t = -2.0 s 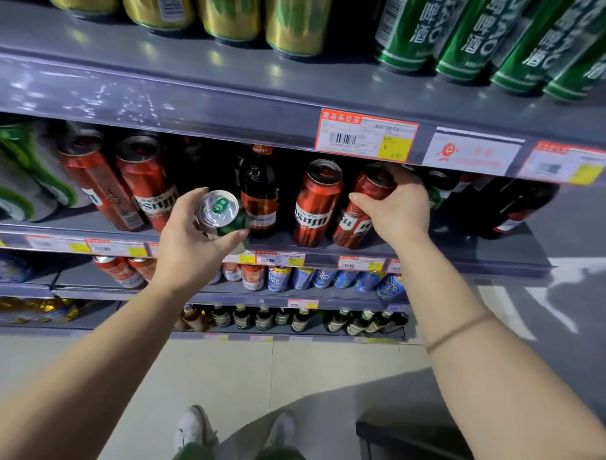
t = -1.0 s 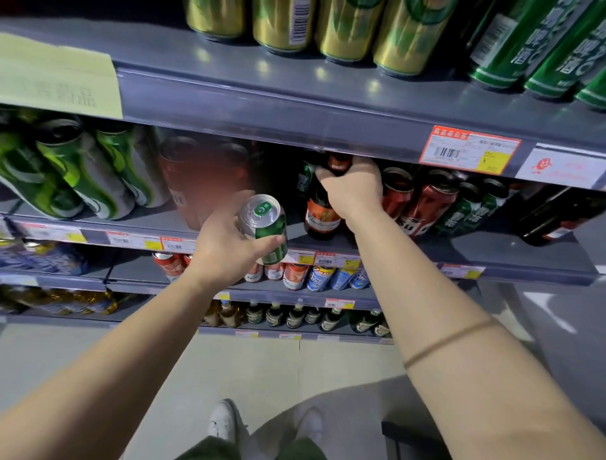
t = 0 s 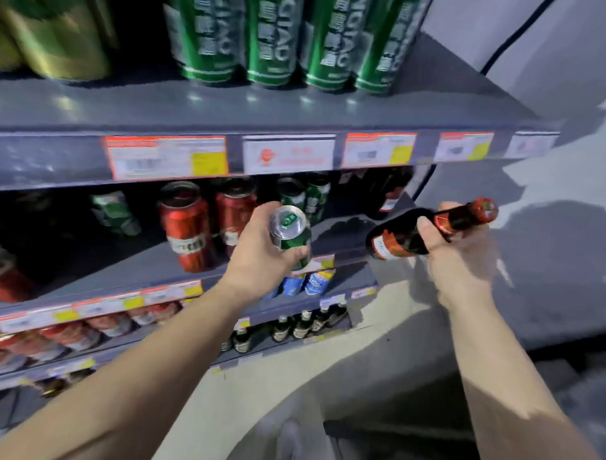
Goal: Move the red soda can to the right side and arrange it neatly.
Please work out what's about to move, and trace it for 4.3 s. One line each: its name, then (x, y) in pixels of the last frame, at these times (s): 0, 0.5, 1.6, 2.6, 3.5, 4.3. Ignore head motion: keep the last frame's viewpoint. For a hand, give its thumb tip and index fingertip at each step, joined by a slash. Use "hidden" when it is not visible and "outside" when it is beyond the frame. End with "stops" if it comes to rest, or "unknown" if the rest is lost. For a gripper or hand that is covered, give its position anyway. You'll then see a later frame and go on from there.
short green and silver can: (291, 235) (318, 214) (329, 215) stops
brown Budweiser bottle: (423, 230) (383, 204) (356, 216) (356, 216) (356, 216) hidden
tall red Wusu can: (187, 226) (187, 226) (189, 215) (63, 255) (49, 261) (113, 207)
tall red Wusu can: (236, 211) (236, 211) (234, 213) (141, 189) (96, 198) (96, 198)
short green and silver can: (116, 213) (116, 213) (116, 213) (116, 213) (115, 212) (240, 214)
left hand: (304, 250)/(284, 209) (335, 223)/(316, 196) (220, 237)/(167, 224) (112, 268)/(55, 251) (110, 269)/(75, 259) (147, 233)/(111, 224)
right hand: (422, 213)/(438, 201) (384, 184)/(393, 182) (232, 241)/(256, 223) (142, 206)/(173, 191) (98, 235)/(123, 208) (237, 213)/(247, 192)

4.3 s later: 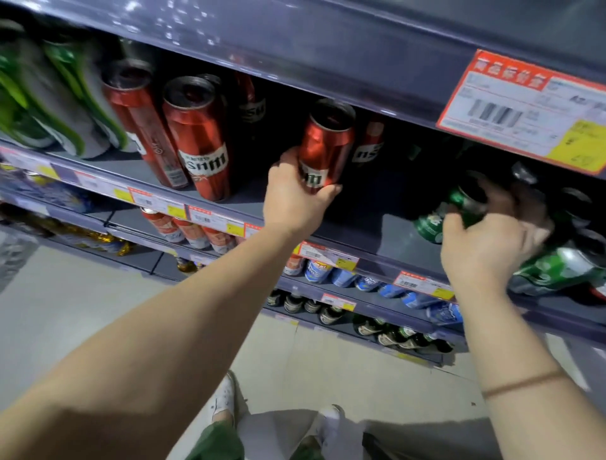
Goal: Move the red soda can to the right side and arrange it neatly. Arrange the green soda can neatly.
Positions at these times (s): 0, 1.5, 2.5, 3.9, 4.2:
tall red Wusu can: (325, 146) (283, 118) stops
tall red Wusu can: (145, 126) (271, 143) (281, 148) stops
tall red Wusu can: (198, 138) (354, 176) (350, 187) stops
short green and silver can: (453, 211) (425, 205) (425, 205) (425, 205) hidden
short green and silver can: hidden (204, 113) (181, 129) hidden hidden
left hand: (340, 187)/(309, 162) (280, 190)/(258, 174) (199, 166)/(184, 137) (184, 194)/(172, 184) (18, 150)/outside
right hand: (452, 208)/(474, 188) (318, 194)/(352, 193) (181, 201)/(216, 177) (279, 257)/(286, 257) (113, 198)/(114, 187)

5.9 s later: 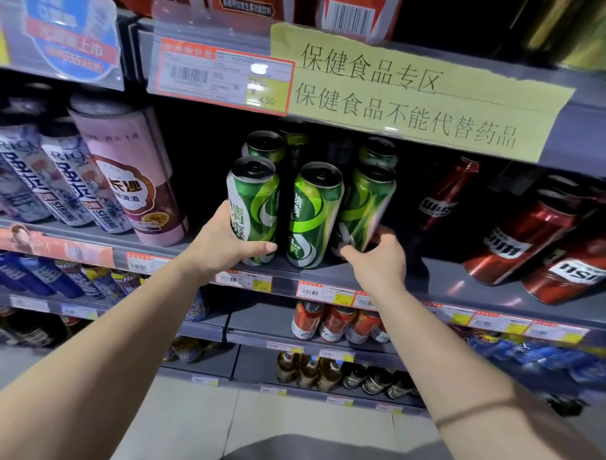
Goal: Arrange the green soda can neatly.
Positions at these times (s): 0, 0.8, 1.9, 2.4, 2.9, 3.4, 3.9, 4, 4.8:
tall green and white can: (253, 211) (254, 210) (256, 209) (256, 207) (257, 204) (256, 209) (307, 218) (335, 216) (327, 201)
tall green and white can: (313, 215) (314, 210) (321, 178) (328, 178) (327, 160) stops
tall green and white can: (365, 211) (402, 210) (402, 210) (402, 210) (402, 210) (402, 210) (402, 210) (402, 210) (379, 207)
tall green and white can: (264, 147) (264, 147) (264, 147) (264, 147) (264, 147) (264, 147) (264, 147) (264, 147) (281, 185)
left hand: (276, 248)/(261, 208) (276, 247)/(265, 212) (274, 251)/(260, 208) (276, 254)/(263, 209) (267, 251)/(275, 221) (269, 252)/(260, 218) (307, 261)/(290, 229) (325, 258)/(320, 230) (274, 228)/(240, 203)
right hand: (345, 242)/(366, 235) (291, 246)/(326, 241) (319, 214)/(336, 212) (317, 217)/(332, 220) (238, 238)/(269, 213) (292, 214)/(306, 204) (298, 259)/(307, 233) (318, 253)/(328, 238) (357, 247)/(384, 241)

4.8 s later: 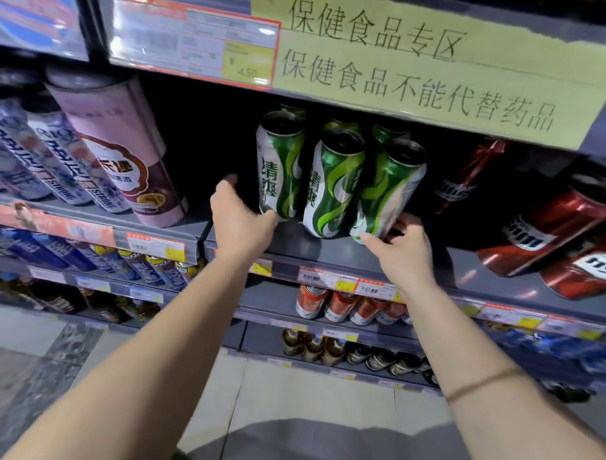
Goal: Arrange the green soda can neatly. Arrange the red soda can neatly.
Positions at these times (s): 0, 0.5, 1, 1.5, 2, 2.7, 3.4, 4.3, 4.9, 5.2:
tall green and white can: (387, 191) (378, 187) (379, 189) (379, 192) (380, 191) (370, 210) (371, 202) (377, 191) stops
tall green and white can: (280, 166) (281, 166) (284, 168) (285, 170) (283, 172) (282, 174) (284, 172) (284, 176) (307, 190) (307, 190)
left hand: (274, 211)/(239, 183) (296, 214)/(274, 187) (329, 223)/(272, 191) (301, 222)/(275, 197) (294, 215)/(271, 190) (295, 214)/(270, 189) (295, 216)/(267, 190) (308, 216)/(267, 189) (479, 260)/(455, 217) (451, 252)/(438, 207)
right hand: (362, 232)/(391, 227) (338, 219)/(372, 227) (338, 220)/(370, 208) (340, 224)/(370, 207) (351, 225)/(375, 206) (316, 143)/(353, 113) (357, 128)/(395, 113) (380, 222)/(409, 209) (503, 248)/(551, 245) (499, 247)/(525, 251)

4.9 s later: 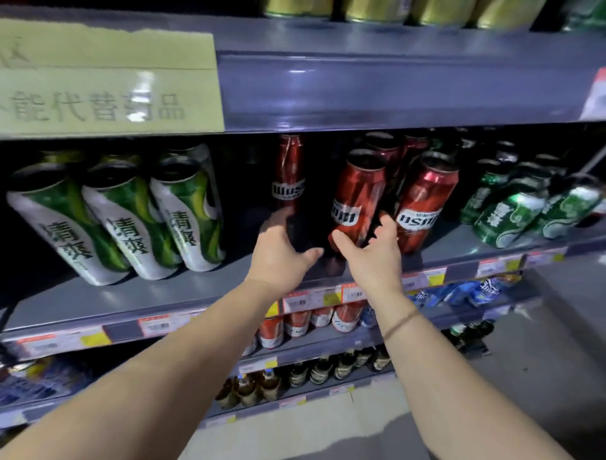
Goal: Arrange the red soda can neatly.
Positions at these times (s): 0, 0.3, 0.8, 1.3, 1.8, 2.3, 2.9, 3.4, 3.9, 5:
tall red Wusu can: (383, 156) (383, 156) (383, 156) (383, 156) (381, 173) (353, 145) (348, 138) stops
tall red Wusu can: (412, 156) (412, 156) (412, 156) (412, 156) (412, 156) (412, 156) (408, 167) (390, 190) (385, 189) (384, 188)
tall red Wusu can: (357, 199) (353, 199) (308, 198) (293, 199) (292, 200) (289, 200) (289, 199) (290, 200) (293, 200) (297, 194)
tall red Wusu can: (423, 203) (423, 203) (423, 203) (352, 206) (340, 198) stops
left hand: (320, 247)/(292, 214) (302, 247)/(282, 208) (319, 244)/(297, 217) (306, 243)/(283, 219) (308, 244)/(284, 217) (307, 246)/(284, 219) (307, 247)/(283, 219) (308, 246)/(282, 219) (308, 246)/(278, 218) (316, 239)/(279, 215)
right hand: (335, 230)/(378, 214) (334, 229)/(358, 226) (403, 228)/(437, 224) (334, 252)/(354, 236) (363, 225)/(371, 204) (345, 206)/(350, 190) (367, 209)/(381, 190) (358, 229)/(375, 209) (344, 239)/(373, 214) (350, 225)/(375, 212)

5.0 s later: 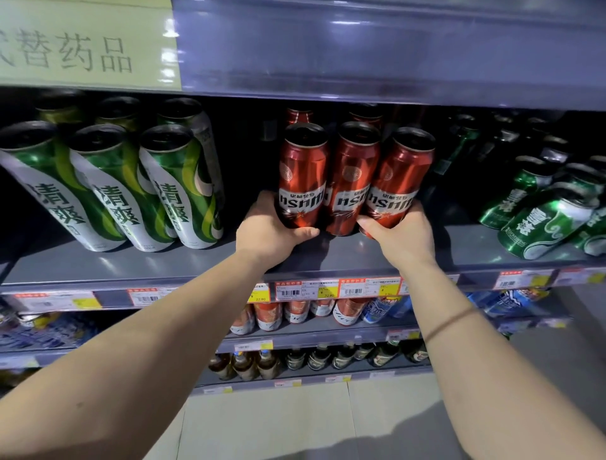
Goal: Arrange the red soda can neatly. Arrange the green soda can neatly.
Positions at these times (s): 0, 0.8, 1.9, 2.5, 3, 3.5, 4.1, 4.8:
short green and silver can: (593, 232) (593, 232) (593, 232) (593, 232) (593, 232) (593, 232) (593, 232) (505, 196)
tall red Wusu can: (302, 177) (299, 176) (335, 194) stops
short green and silver can: (546, 222) (546, 222) (546, 222) (519, 208) (530, 183) (509, 166) (549, 152) (549, 152)
short green and silver can: (578, 177) (578, 177) (578, 177) (578, 177) (564, 192) (547, 190) (500, 191) (480, 190)
left hand: (318, 228)/(282, 198) (315, 222)/(280, 195) (529, 252)/(483, 211) (518, 243)/(485, 220) (512, 215)/(477, 187) (497, 192)/(439, 166) (506, 219)/(471, 195) (495, 216)/(444, 195)
right hand: (357, 217)/(387, 205) (362, 215)/(398, 189) (537, 250)/(561, 224) (567, 227)/(592, 210) (542, 223)/(553, 205) (534, 221)/(544, 199) outside (517, 222)/(526, 212)

